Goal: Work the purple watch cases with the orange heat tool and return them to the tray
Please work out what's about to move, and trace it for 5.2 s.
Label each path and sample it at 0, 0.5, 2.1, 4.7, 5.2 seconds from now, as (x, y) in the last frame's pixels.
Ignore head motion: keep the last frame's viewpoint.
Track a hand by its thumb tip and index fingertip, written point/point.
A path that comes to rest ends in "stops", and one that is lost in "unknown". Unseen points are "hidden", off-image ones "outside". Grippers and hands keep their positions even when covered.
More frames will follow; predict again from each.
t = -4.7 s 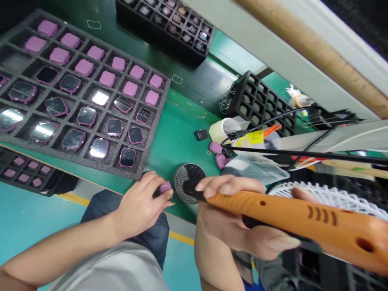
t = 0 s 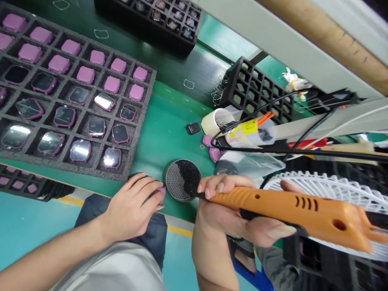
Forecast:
orange heat tool: (285, 209) (288, 213) (291, 236) hidden (290, 212)
purple watch case: (160, 192) (159, 191) (157, 193) hidden outside
purple watch case: (4, 41) (4, 41) (4, 41) outside (117, 145)
left hand: (158, 202)/(163, 196) (160, 203)/(165, 196) (166, 208)/(167, 196) (28, 37)/outside (112, 148)/(116, 138)
right hand: (296, 238)/(286, 186) (302, 244)/(289, 187) unknown

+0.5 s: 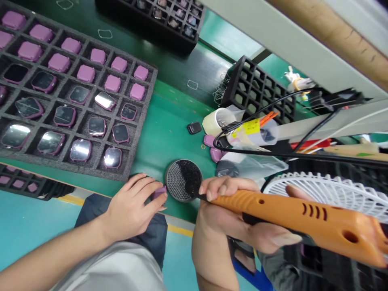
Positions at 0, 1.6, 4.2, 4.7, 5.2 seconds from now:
orange heat tool: (291, 216) (295, 240) hidden (293, 214) (282, 211)
purple watch case: (159, 192) (158, 193) hidden outside outside
purple watch case: (4, 40) (4, 40) outside (117, 145) (157, 188)
left hand: (160, 203)/(166, 196) (166, 208)/(168, 196) (27, 35)/outside (112, 148)/(117, 138) (157, 197)/(162, 189)

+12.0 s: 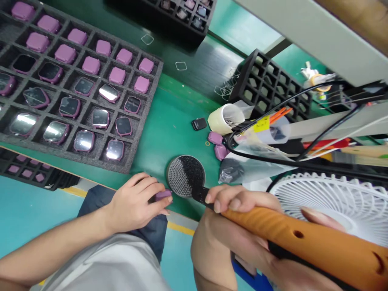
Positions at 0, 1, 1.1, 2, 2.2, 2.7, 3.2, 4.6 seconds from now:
orange heat tool: (309, 245) (264, 246) (259, 246) (308, 229) (300, 225) (300, 225) (299, 227) (264, 242)
left hand: (167, 209)/(171, 199) (167, 205)/(171, 199) (167, 204)/(171, 199) (158, 201)/(168, 193) (166, 207)/(166, 193) (165, 206)/(167, 196) (166, 207)/(170, 197) (167, 207)/(170, 199)

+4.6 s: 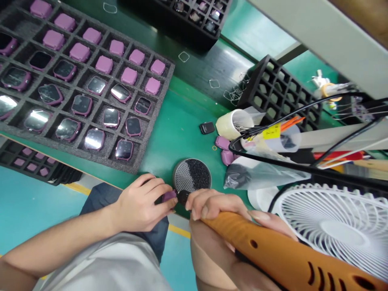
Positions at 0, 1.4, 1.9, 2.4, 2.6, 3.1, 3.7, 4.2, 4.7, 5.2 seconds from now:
orange heat tool: (282, 255) hidden (360, 259) (330, 242) (323, 240) (360, 278) (307, 263) (284, 253) (268, 249) (343, 249)
purple watch case: (169, 196) (7, 21) (13, 22) (20, 23) stops
purple watch case: (53, 40) (53, 40) (78, 65) (122, 110) (154, 184) (166, 195) stops
left hand: (172, 209)/(175, 202) (34, 39)/(31, 4) unknown

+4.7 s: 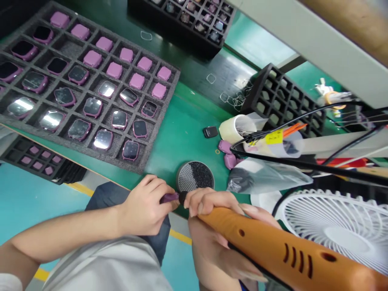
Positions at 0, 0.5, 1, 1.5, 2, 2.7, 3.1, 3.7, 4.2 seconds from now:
orange heat tool: (270, 244) (343, 250) (322, 246) (335, 277) (300, 251) (278, 246) (310, 252) (335, 234) (314, 224)
left hand: (168, 205)/(179, 203) (160, 202)/(180, 204) (170, 209)/(177, 201) (171, 208)/(179, 203) (173, 210)/(180, 203) (174, 209)/(179, 204) (166, 205)/(178, 202) (163, 202)/(177, 202) (170, 202)/(176, 198)
right hand: (264, 281)/(248, 211) (359, 288)/(313, 218) (329, 280)/(287, 213) outside/(314, 239) outside/(266, 213) (291, 283)/(248, 213) outside/(273, 215) (328, 252)/(310, 203) (313, 239)/(289, 195)

